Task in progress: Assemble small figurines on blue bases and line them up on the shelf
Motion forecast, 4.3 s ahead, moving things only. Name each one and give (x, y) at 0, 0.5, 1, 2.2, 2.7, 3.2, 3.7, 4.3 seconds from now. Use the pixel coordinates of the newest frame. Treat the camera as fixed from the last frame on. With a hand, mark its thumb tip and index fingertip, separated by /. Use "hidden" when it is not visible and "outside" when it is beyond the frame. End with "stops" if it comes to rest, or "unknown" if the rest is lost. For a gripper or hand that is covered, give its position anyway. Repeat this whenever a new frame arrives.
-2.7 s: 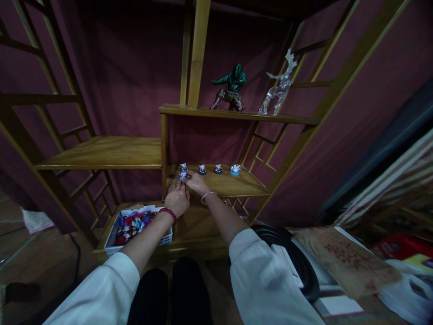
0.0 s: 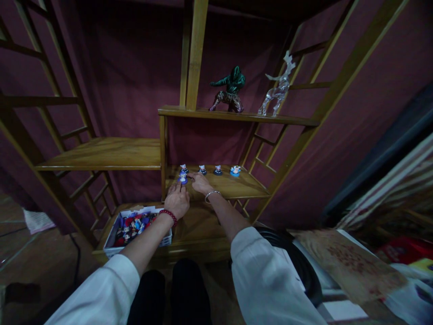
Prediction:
left hand: (187, 193)/(186, 186) (186, 193)/(185, 185) (186, 193)/(184, 185) (186, 193)/(183, 185) (186, 194)/(183, 186) (186, 197)/(183, 190) (181, 216)/(185, 198) (180, 218)/(184, 203)
right hand: (193, 180)/(185, 176) (191, 180)/(184, 176) (192, 181)/(185, 177) (184, 181)/(184, 176) (184, 181)/(185, 175) (194, 185)/(190, 181) (189, 197)/(184, 194) (188, 208)/(180, 203)

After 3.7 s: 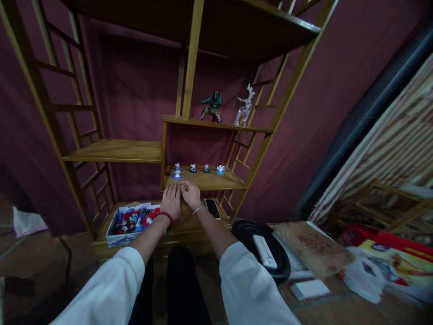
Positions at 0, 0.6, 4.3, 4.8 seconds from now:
left hand: (177, 201)/(181, 187) (176, 201)/(179, 191) (141, 220)/(146, 217) unknown
right hand: (183, 187)/(180, 184) (183, 194)/(176, 190) (149, 223)/(148, 218) unknown

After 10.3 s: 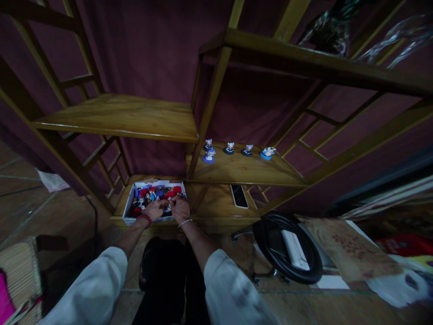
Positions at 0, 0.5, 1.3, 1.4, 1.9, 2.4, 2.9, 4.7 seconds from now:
left hand: (163, 207)/(171, 205) (165, 208)/(170, 207) (165, 202)/(167, 202) (166, 202)/(167, 202) (165, 200)/(164, 198) (164, 200)/(164, 200) (162, 199)/(163, 197) (168, 191)/(170, 184)

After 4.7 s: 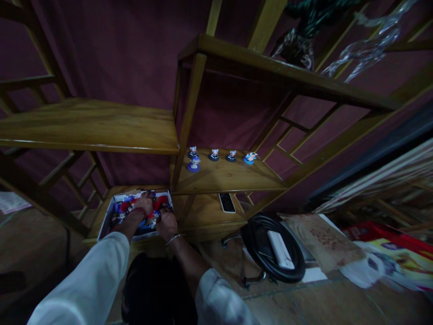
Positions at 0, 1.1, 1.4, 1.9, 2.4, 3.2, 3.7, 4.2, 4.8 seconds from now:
small white and purple figurine: hidden hidden hidden hidden (161, 212) (166, 219) stops
left hand: (152, 203)/(153, 194) (151, 203)/(155, 198) (150, 206)/(153, 202) (150, 205)/(151, 204) (151, 211)/(153, 207) (153, 222)/(157, 216) (155, 225)/(158, 218) unknown
right hand: (160, 220)/(158, 214) (160, 219)/(158, 214) (160, 220)/(158, 213) (160, 219)/(158, 212) (161, 216)/(160, 208) (168, 224)/(164, 213) (168, 227)/(167, 218) stops

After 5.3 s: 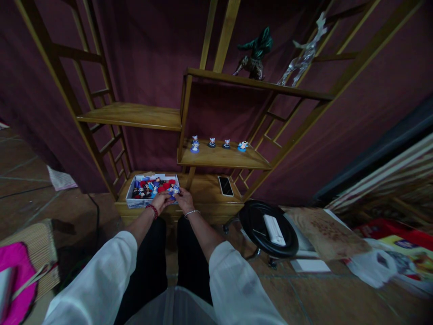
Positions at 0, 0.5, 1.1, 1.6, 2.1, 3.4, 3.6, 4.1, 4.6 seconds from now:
left hand: (171, 196)/(172, 193) (169, 198)/(171, 193) (168, 204)/(169, 193) (168, 207)/(168, 195) (168, 206)/(169, 198) (165, 201)/(166, 199) stops

